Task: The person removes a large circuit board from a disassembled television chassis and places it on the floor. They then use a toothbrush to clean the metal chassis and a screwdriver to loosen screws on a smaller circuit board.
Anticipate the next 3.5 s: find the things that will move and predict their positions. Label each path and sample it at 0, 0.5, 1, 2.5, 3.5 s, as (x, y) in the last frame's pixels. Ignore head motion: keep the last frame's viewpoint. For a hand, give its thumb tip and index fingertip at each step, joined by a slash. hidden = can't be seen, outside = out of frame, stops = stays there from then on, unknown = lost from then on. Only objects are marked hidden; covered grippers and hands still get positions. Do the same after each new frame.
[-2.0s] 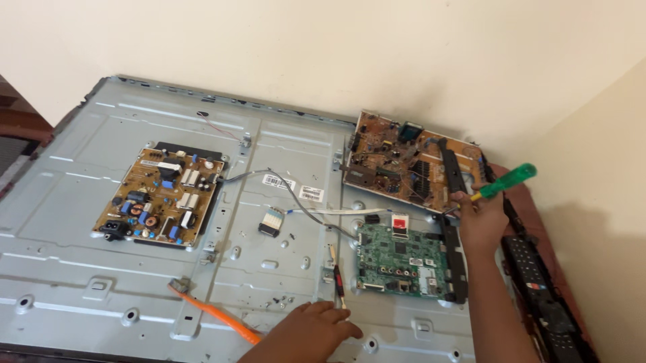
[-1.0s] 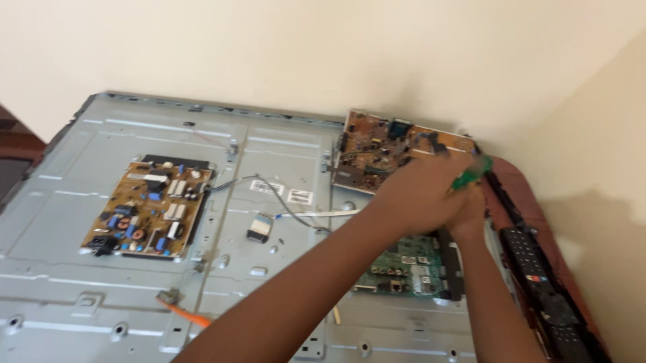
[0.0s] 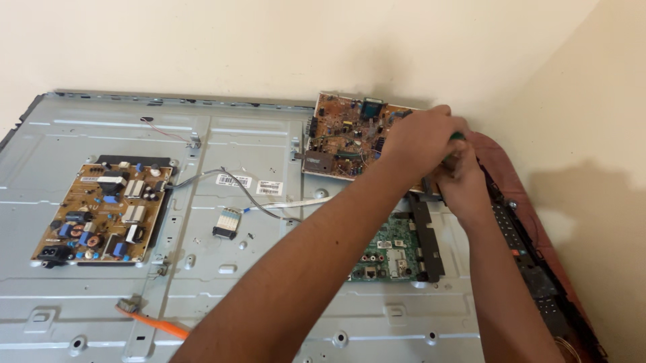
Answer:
green-handled screwdriver: (454, 143) (455, 148) (447, 163) (441, 150) (342, 171)
left hand: (464, 145)/(461, 137) (462, 150)/(443, 135) (457, 150)/(442, 136) (444, 157)/(450, 136) (320, 170)/(307, 139)
right hand: (433, 168)/(440, 144) (437, 166)/(440, 155) (457, 143)/(443, 153) (425, 164)/(437, 140) (389, 203)/(383, 192)

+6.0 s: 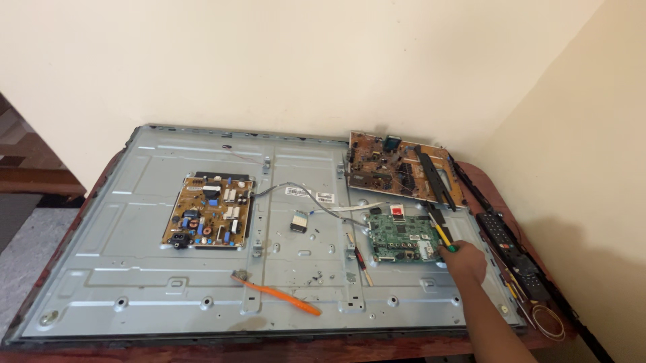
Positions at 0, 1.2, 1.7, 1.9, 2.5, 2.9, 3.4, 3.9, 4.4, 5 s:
green-handled screwdriver: (447, 242) (436, 247) (422, 264) (455, 278) (418, 273) (420, 279) stops
green circuit board with black bracket: (407, 239) (382, 224) (302, 234) (283, 226) (240, 190) (187, 177) (248, 253) (269, 261) (271, 263) (272, 257)
small metal clip: (351, 277) (351, 277) (351, 277) (351, 277) (351, 277) (341, 278) (326, 279) hidden hidden hidden
left hand: outside/(187, 352) (322, 276)/(315, 263) (230, 257)/(230, 249) (218, 254)/(223, 255) (186, 233)/(200, 238) (130, 231)/(146, 233) (192, 289)/(200, 286) (215, 293)/(216, 291) (219, 294)/(218, 293) (224, 291)/(225, 289)
right hand: (439, 248)/(453, 246) (421, 248)/(440, 243) (403, 276)/(412, 261) (446, 290)/(453, 268) (423, 286)/(422, 267) (371, 290)/(370, 273) (315, 282)/(321, 269) (329, 277)/(324, 271) (336, 277)/(336, 261) (317, 264)/(321, 261)

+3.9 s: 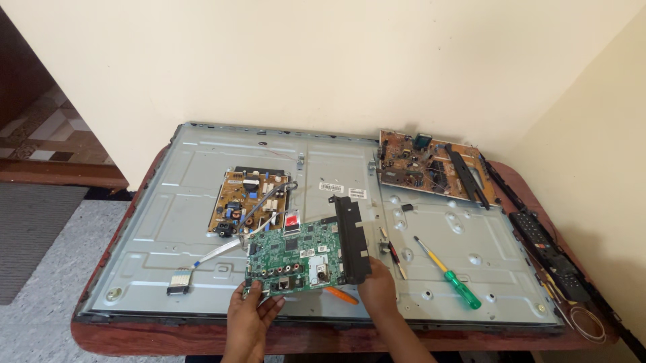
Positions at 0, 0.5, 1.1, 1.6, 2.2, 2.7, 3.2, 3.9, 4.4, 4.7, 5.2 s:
green circuit board with black bracket: (303, 255) (304, 257) (304, 251) (305, 258) (308, 263) (307, 258) (318, 257) (335, 284) (332, 291) (333, 285) (333, 285)
orange toothbrush: (338, 293) (338, 293) (338, 293) (338, 293) (338, 293) (338, 293) (338, 297) (429, 336) (390, 339) (371, 335) (347, 315)
left hand: (256, 282)/(256, 281) (260, 283)/(257, 283) (264, 281)/(264, 280) (265, 284)/(265, 281) (270, 286)/(271, 285) (268, 285)/(268, 285) (276, 285)/(269, 283) (298, 303)/(290, 297) (295, 320)/(275, 299) (295, 320)/(276, 280) (310, 317)/(289, 271)
right hand: (361, 272)/(356, 266) (366, 273)/(365, 257) (348, 260)/(352, 257) (421, 258)/(421, 252) (490, 276)/(491, 271) (484, 273)/(481, 266) (342, 302)/(335, 286) (416, 338)/(409, 318) (404, 347)/(397, 323) (387, 338)/(377, 315) (360, 333)/(352, 305)

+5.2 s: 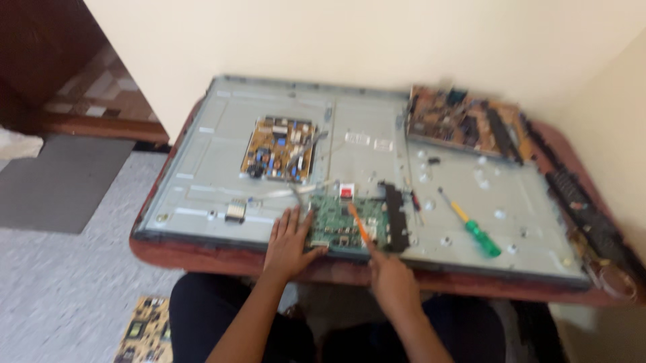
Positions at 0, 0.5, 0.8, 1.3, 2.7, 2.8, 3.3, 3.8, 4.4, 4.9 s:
orange toothbrush: (362, 228) (359, 222) (364, 236) (373, 264) (354, 229) (377, 228) (370, 227) (324, 228) (328, 229) (342, 225)
right hand: (374, 262)/(368, 239) (364, 257)/(364, 233) (371, 272)/(369, 244) (382, 302)/(378, 268) (362, 255)/(361, 241) (380, 254)/(382, 241) (374, 251)/(378, 242) (334, 255)/(340, 240) (339, 253)/(339, 237) (354, 252)/(351, 230)

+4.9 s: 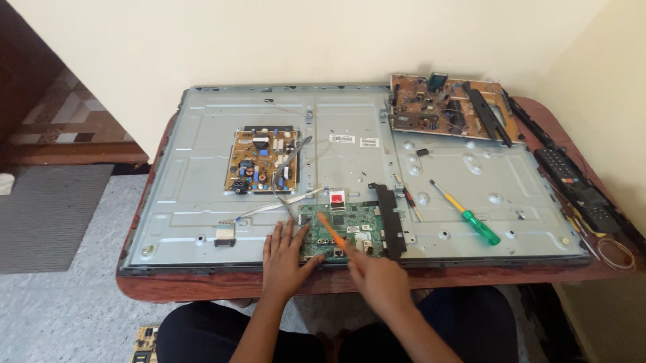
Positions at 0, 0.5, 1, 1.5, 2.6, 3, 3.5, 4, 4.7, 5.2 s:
orange toothbrush: (337, 238) (369, 225) (362, 228) (356, 231) (341, 235) (353, 234) (363, 235) (379, 238) (382, 244) (364, 248)
right hand: (353, 264)/(347, 242) (383, 253)/(380, 235) (387, 247)/(378, 235) (391, 235)/(376, 227) (374, 235)/(365, 229) (380, 236)/(372, 231) (389, 238)/(379, 231) (406, 244)/(394, 234) (413, 254)/(397, 239) (398, 256)/(380, 243)

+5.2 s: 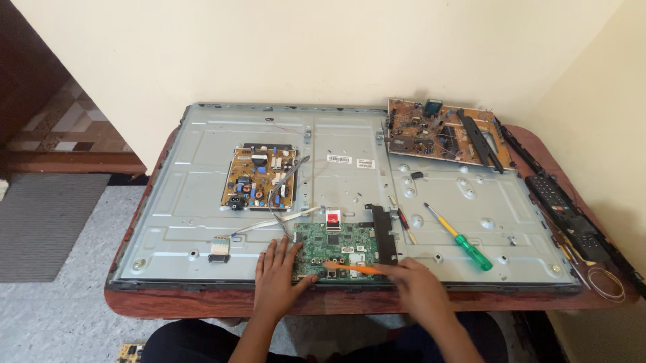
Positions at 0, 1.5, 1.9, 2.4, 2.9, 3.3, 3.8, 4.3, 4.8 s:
orange toothbrush: (359, 268) (341, 263) (363, 271) (363, 279) (372, 274) (343, 272) (352, 258) (360, 248) (362, 237)
right hand: (393, 278)/(375, 264) (379, 277)/(360, 261) (398, 285)/(380, 268) (397, 289)/(380, 272) (403, 286)/(391, 270) (380, 284)/(365, 270) (381, 271)/(370, 257) (386, 260)/(375, 248) (390, 248)/(378, 236)

